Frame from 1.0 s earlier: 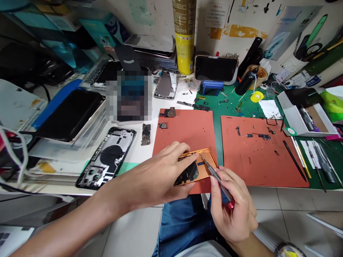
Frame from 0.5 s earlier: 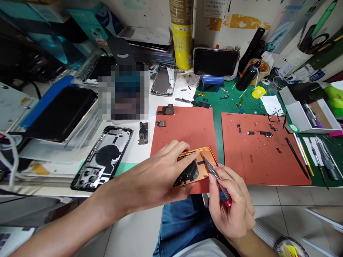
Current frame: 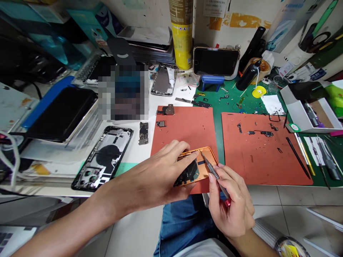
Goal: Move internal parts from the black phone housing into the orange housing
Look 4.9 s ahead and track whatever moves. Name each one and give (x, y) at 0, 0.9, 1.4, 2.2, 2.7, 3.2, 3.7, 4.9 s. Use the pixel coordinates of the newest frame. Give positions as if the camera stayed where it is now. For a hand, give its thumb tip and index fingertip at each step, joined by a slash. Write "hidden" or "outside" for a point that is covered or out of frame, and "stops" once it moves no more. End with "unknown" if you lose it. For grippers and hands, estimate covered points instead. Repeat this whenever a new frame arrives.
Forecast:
silver screwdriver with red cap: (216, 179) (213, 175) (212, 172) (213, 176) stops
left hand: (192, 185)/(200, 168) (195, 184)/(199, 169) (194, 183)/(199, 168) (189, 180)/(196, 170) (188, 180)/(195, 170) (188, 178)/(194, 171) (189, 179)/(195, 168) (190, 180)/(195, 169)
right hand: (212, 176)/(215, 179) (208, 175)/(213, 177) (211, 176)/(212, 176) (213, 176)/(214, 173) stops

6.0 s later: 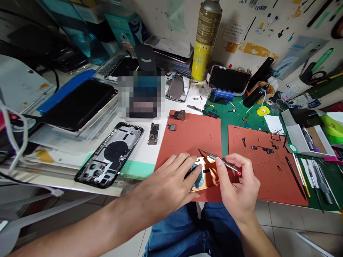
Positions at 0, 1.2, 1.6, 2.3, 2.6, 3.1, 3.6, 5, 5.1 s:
silver screwdriver with red cap: (221, 162) (232, 164) (240, 168) (236, 183) (235, 183) (234, 184) (233, 185) (222, 189) (222, 188)
left hand: (200, 192)/(203, 168) (199, 153)/(198, 159) (199, 155)/(195, 158) (197, 170)/(198, 174) (198, 171)/(200, 176) (196, 171)/(199, 175) (199, 173)/(199, 176) (192, 190)/(196, 180) (193, 190)/(196, 181)
right hand: (219, 162)/(224, 159) (231, 162)/(237, 161) (236, 166)/(243, 165) (234, 182)/(239, 179) (232, 182)/(238, 179) (230, 185)/(238, 182) (230, 185)/(237, 182) (214, 192)/(226, 189) (215, 190)/(225, 187)

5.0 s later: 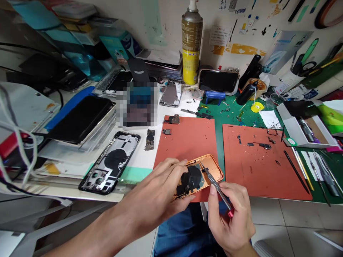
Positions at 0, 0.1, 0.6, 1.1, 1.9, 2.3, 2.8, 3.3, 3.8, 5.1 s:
silver screwdriver with red cap: (217, 188) (217, 187) (216, 184) (215, 184) (215, 184) (214, 184) (215, 185) (214, 184) (220, 182) (220, 180)
left hand: (189, 191)/(191, 180) (189, 191)/(191, 181) (191, 190)/(193, 179) (190, 192)/(191, 182) (192, 194)/(194, 179) (191, 194)/(194, 177) (189, 193)/(193, 181) (189, 194)/(194, 180) (189, 190)/(196, 170) (187, 190)/(200, 176)
right hand: (211, 192)/(219, 187) (212, 190)/(218, 186) (212, 185)/(216, 185) (213, 185)/(214, 185) (213, 183)/(217, 177) (214, 183)/(216, 177) (213, 182)/(215, 178) (211, 182)/(214, 179) (219, 180)/(223, 178) (217, 182)/(217, 184)

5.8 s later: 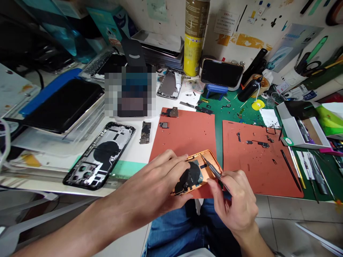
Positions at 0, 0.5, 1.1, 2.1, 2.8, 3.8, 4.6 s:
silver screwdriver with red cap: (218, 176) (217, 174) (218, 175) (219, 177) (230, 178) (230, 169) (231, 160)
left hand: (186, 187)/(196, 176) (176, 190)/(182, 176) (180, 190)/(184, 177) (183, 189)/(186, 178) (189, 192)/(190, 174) (181, 102)/(181, 107) unknown
right hand: (215, 179)/(215, 179) (215, 178)/(214, 179) (214, 178)/(215, 178) (216, 177)/(218, 177) (226, 180)/(233, 178) (231, 171)/(234, 167) (228, 159)/(233, 158)

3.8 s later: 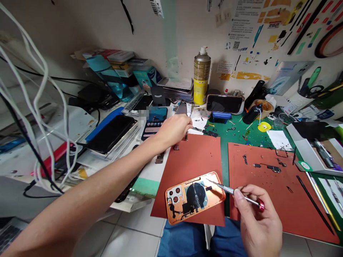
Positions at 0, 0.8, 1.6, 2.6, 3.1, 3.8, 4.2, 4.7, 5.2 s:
orange phone housing: (195, 198) (195, 198) (195, 198) (195, 198) (195, 198) (198, 194) (200, 192) stops
silver screwdriver with red cap: (236, 193) (235, 184) (221, 176) (226, 193) (227, 201) (230, 201) (226, 201) stops
right hand: (235, 195)/(240, 191) (231, 182)/(237, 181) (219, 175)/(225, 175) (228, 194)/(232, 192) (226, 204)/(231, 198) (228, 203)/(233, 201) (225, 202)/(226, 200) (224, 202)/(224, 199) (223, 201)/(224, 198)

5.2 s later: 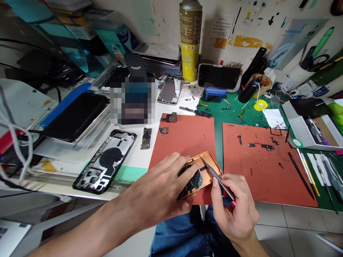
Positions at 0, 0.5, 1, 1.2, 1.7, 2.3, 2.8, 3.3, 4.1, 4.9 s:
left hand: (181, 190)/(203, 170) (187, 189)/(201, 170) (187, 187)/(199, 177) (187, 187)/(193, 181) (185, 185)/(192, 184) (187, 186)/(195, 181) (187, 185)/(193, 185) (185, 184)/(193, 186) (187, 184)/(193, 184) (185, 184)/(191, 186)
right hand: (216, 183)/(218, 181) (214, 181)/(212, 180) (216, 179)/(220, 172) (217, 180)/(221, 172) (216, 178)/(220, 172) (216, 178)/(220, 172) (214, 179)/(219, 174) (214, 179)/(218, 173) (215, 178)/(218, 173) (215, 176)/(219, 173)

